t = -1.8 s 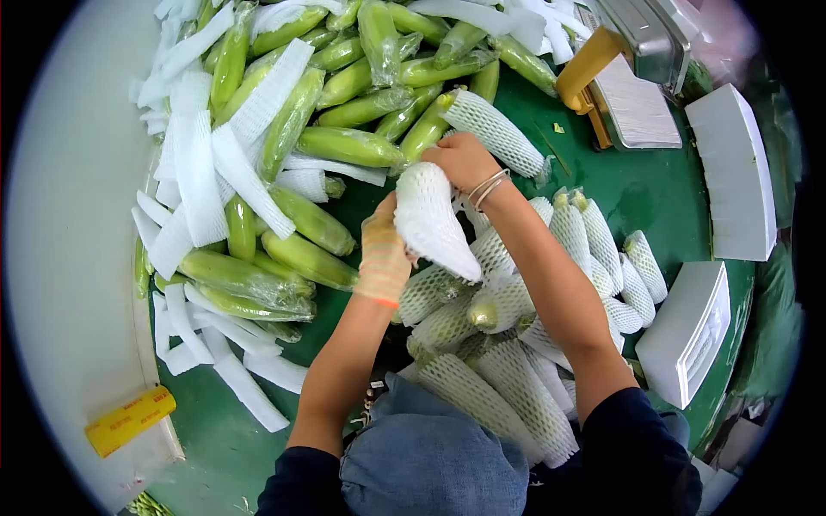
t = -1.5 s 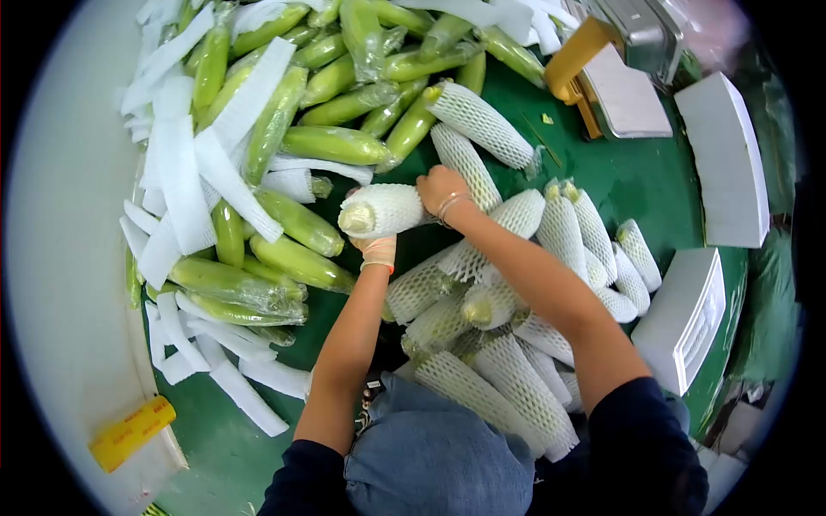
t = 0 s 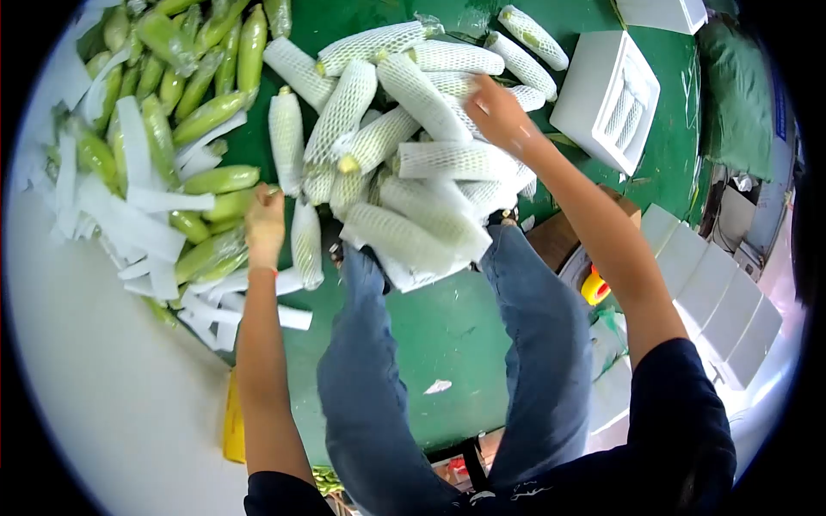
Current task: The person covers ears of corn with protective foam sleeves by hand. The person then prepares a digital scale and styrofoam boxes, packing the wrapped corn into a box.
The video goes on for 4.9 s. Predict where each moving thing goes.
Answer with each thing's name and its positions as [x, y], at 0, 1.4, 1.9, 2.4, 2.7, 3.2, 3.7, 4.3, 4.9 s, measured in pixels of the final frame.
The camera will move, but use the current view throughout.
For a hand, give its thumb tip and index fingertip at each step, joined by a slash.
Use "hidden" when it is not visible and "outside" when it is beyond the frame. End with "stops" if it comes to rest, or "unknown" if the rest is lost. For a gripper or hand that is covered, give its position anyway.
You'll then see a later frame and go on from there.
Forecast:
ear of corn in plastic film: hidden [223, 280] [223, 280] [223, 280] [223, 280] [240, 263] [283, 254] [257, 328] [268, 305]
white foam net sleeve: hidden hidden [259, 331] [240, 332] [268, 297] [229, 283] [250, 271] [255, 321] [265, 300]
left hand: [280, 200]/[271, 193] [257, 322]/[260, 319] [236, 323]/[228, 310] [205, 342]/[204, 332] [218, 309]/[214, 295] [235, 288]/[230, 276] [290, 296]/[289, 283] [281, 320]/[278, 311] [292, 307]/[295, 307]
right hand: [467, 106]/[470, 87] [260, 292]/[254, 281] [252, 317]/[250, 306] [245, 313]/[243, 308] [232, 290]/[231, 283] [240, 281]/[241, 273] [280, 263]/[286, 255] [279, 330]/[284, 329] [275, 332]/[289, 305]

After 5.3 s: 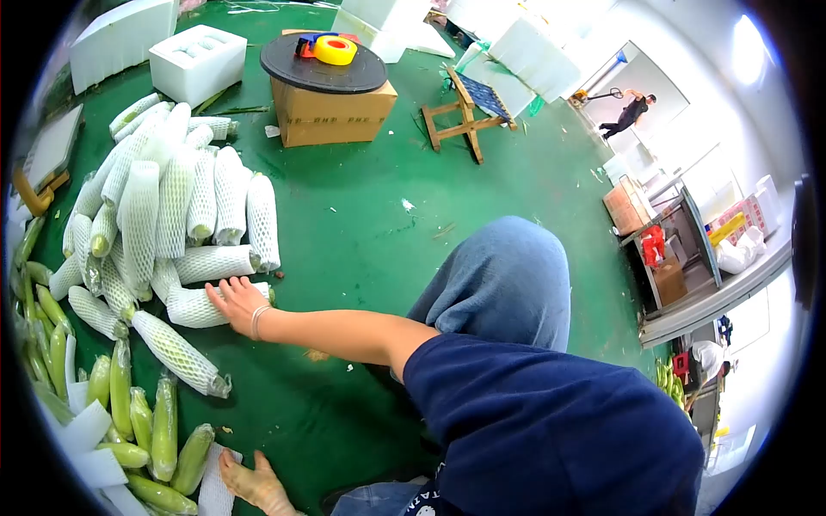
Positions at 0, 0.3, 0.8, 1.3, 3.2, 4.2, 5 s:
ear of corn in plastic film: [194, 458] [194, 458] [194, 458] [194, 458] [247, 491] [169, 323] [169, 323]
white foam net sleeve: [217, 482] [238, 489] [232, 468] [253, 483] [271, 485] [169, 323] [169, 323]
white foam net sleeve: hidden hidden hidden hidden outside outside [174, 414]
left hand: [246, 458]/[224, 450] [254, 487]/[242, 485] [214, 495]/[205, 492] [227, 448]/[226, 433] [202, 475]/[212, 481] outside [179, 433]/[185, 428]
right hand: [227, 310]/[208, 279] [237, 472]/[208, 439] [219, 444]/[193, 426] [212, 459]/[212, 451] [209, 464]/[223, 463] outside/[214, 510] [173, 427]/[171, 411]

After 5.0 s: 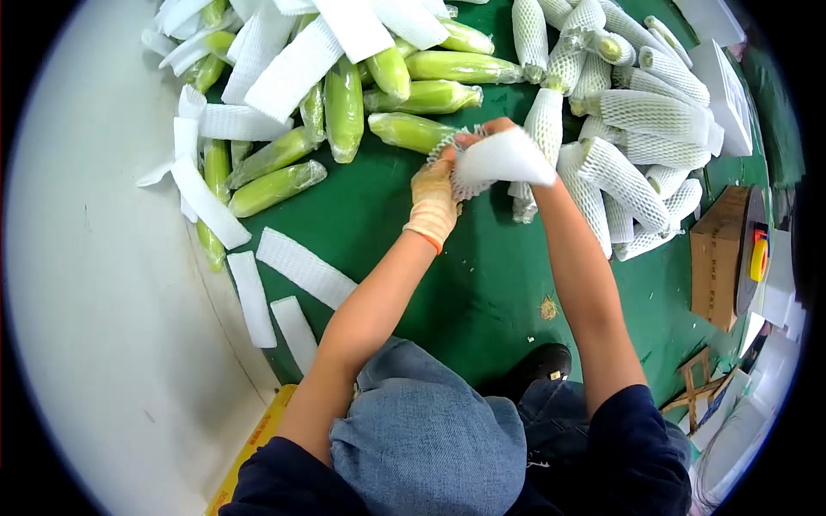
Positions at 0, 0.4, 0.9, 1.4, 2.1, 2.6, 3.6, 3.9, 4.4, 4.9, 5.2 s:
ear of corn in plastic film: [416, 133] [427, 224] [334, 248] [379, 270] [606, 118] [631, 65] stops
white foam net sleeve: [501, 160] [453, 253] [322, 263] [380, 276] [599, 122] [631, 65] stops
ear of corn in plastic film: [426, 97] [426, 97] [426, 97] [426, 97] [426, 97] [426, 97] [426, 97] [399, 129] [396, 189] [584, 102] [504, 15]
white foam net sleeve: [354, 26] [354, 26] [354, 26] [354, 26] [354, 26] [352, 17] [460, 144] [467, 201] [415, 205] [584, 102] [504, 11]
white foam net sleeve: [410, 18] [410, 18] [410, 18] [410, 18] [410, 18] [410, 18] [410, 18] [410, 18] [410, 18] [410, 18] [454, 37]
left hand: [449, 150]/[449, 154] [402, 209]/[441, 200] [326, 208]/[327, 212] [352, 212]/[347, 232] [452, 70]/[424, 66] [352, 48]/[330, 36] [411, 140]/[404, 131] [413, 143]/[431, 157] [373, 148]/[378, 155] [437, 11]/[397, 8] [394, 18]/[387, 16]
right hand: [463, 146]/[478, 142] [431, 182]/[437, 201] [358, 199]/[363, 212] [390, 217]/[395, 231] [591, 121]/[573, 111] [352, 8]/outside [487, 118]/[479, 126] [439, 153]/[451, 154] [406, 147]/[411, 159] [565, 81]/[525, 69] [477, 33]/[483, 14]

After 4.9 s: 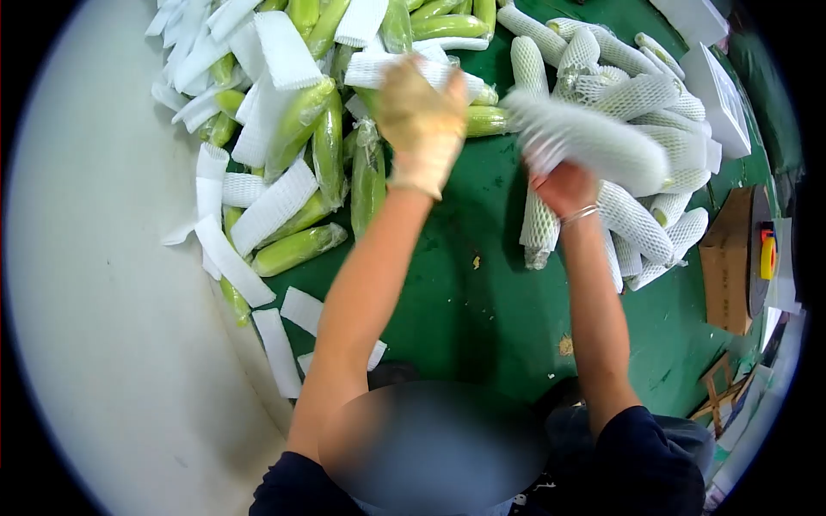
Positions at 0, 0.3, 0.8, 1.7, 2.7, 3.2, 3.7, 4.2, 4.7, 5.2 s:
ear of corn in plastic film: [587, 142] [503, 61] stops
white foam net sleeve: [587, 142] [503, 57] stops
white foam net sleeve: [387, 72] [462, 103] [472, 185] [444, 265] [577, 157] stops
ear of corn in plastic film: hidden hidden [427, 142] [485, 188] [577, 157] stops
ear of corn in plastic film: [407, 131] [407, 131] [407, 131] [407, 131] [407, 131] [407, 131] [407, 131] [489, 217] [471, 189] [478, 192]
white foam net sleeve: [305, 310] [305, 310] [305, 310] [305, 310] [305, 310] [313, 332] [533, 225] [455, 289] [472, 191] [478, 192]
ear of corn in plastic film: [368, 178] [368, 178] [368, 178] [368, 178] [363, 156] [363, 190] stops
white foam net sleeve: [318, 377] [318, 377] [318, 377] [318, 377] [318, 377] [318, 377] [318, 377] [318, 377] [318, 377] [322, 397]
left hand: [444, 76]/[405, 75] [402, 81]/[395, 78] [420, 134]/[427, 122] [457, 219]/[472, 213] [355, 166]/[349, 159] [278, 323]/[274, 319] [470, 196]/[475, 189] [471, 243]/[488, 241] [433, 207]/[433, 214] [318, 374]/[305, 374]
right hand: [568, 132]/[531, 124] [484, 97]/[488, 75] [480, 121]/[493, 84] [488, 217]/[496, 216] [467, 154]/[464, 153] [308, 313]/[289, 287] [498, 198]/[490, 195] [498, 251]/[505, 259] [466, 206]/[455, 210] [372, 328]/[371, 305]

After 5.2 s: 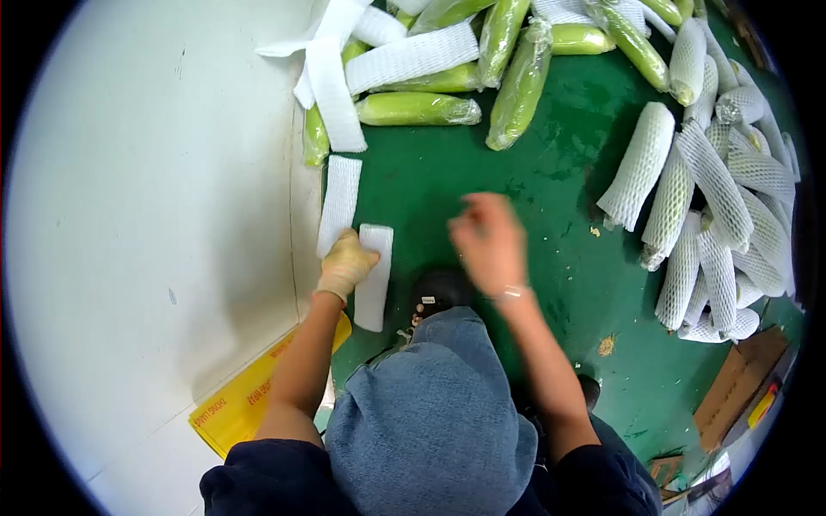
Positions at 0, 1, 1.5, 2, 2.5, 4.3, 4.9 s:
ear of corn in plastic film: [519, 86] [529, 68] [532, 166] [550, 163] [572, 145] [674, 78] [674, 78]
white foam net sleeve: [373, 277] [487, 148] [445, 184] [613, 135] [563, 137] [674, 75] [674, 75]
ear of corn in plastic film: [417, 110] [417, 110] [417, 110] [417, 110] [417, 110] [425, 136] [489, 182]
white foam net sleeve: [412, 57] [412, 57] [412, 57] [412, 57] [412, 57] [396, 245] [478, 212]
left hand: [372, 249]/[357, 243] [523, 106]/[509, 113] [482, 188]/[504, 191] [529, 100]/[520, 118] [532, 107]/[539, 105] [438, 146]/[463, 146] [482, 124]/[472, 136]
right hand: [472, 227]/[483, 202] [536, 128]/[532, 130] [555, 155]/[553, 148] [604, 143]/[602, 134] [566, 127]/[567, 119] [444, 157]/[454, 155] [509, 141]/[504, 156]

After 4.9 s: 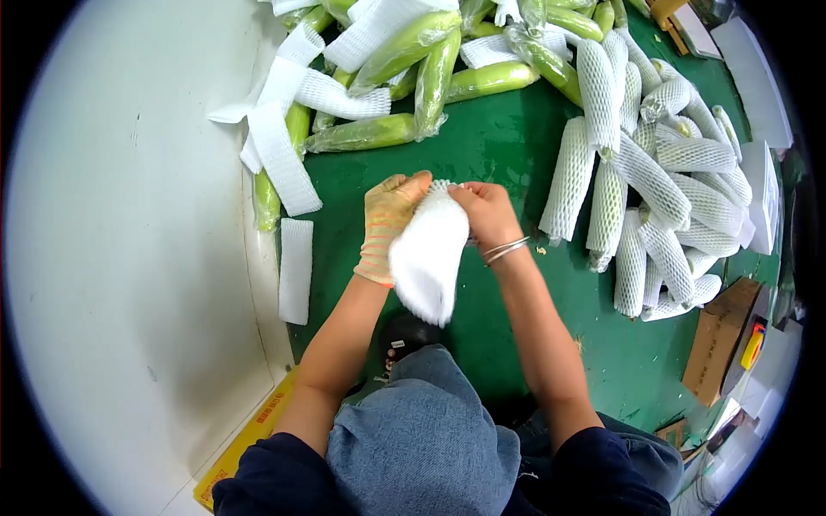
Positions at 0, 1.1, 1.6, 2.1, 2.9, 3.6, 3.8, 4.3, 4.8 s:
ear of corn in plastic film: [436, 226] [633, 113] stops
white foam net sleeve: [430, 255] [633, 113] stops
ear of corn in plastic film: [363, 134] [363, 134] [376, 152] [395, 178] [444, 210] [665, 137] stops
white foam net sleeve: [284, 161] [403, 210] [344, 137] [411, 282] [443, 216] [665, 133] stops
white foam net sleeve: [490, 50] [490, 50] [490, 50] [490, 50] [490, 50] [542, 35] [478, 101] [475, 88] [496, 71]
ear of corn in plastic film: [405, 50] [405, 50] [405, 50] [405, 50] [405, 50] [440, 84] [413, 106] hidden hidden
ear of corn in plastic film: [436, 81] [436, 81] [436, 81] [436, 81] [436, 81] [459, 112] [431, 136] hidden hidden
left hand: [426, 175]/[417, 187] [372, 189]/[374, 175] [345, 134]/[348, 123] [416, 192]/[432, 185] [422, 177]/[421, 192] [453, 143]/[414, 82] [426, 160]/[389, 107] [512, 87]/[522, 84] [515, 64]/[506, 64]
right hand: [451, 187]/[448, 201] [372, 153]/[381, 109] [377, 93]/[388, 106] [422, 194]/[442, 201] [466, 192]/[452, 200] [474, 51]/[465, 34] [483, 135]/[476, 101] [525, 85]/[530, 88] [524, 89]/[517, 94]

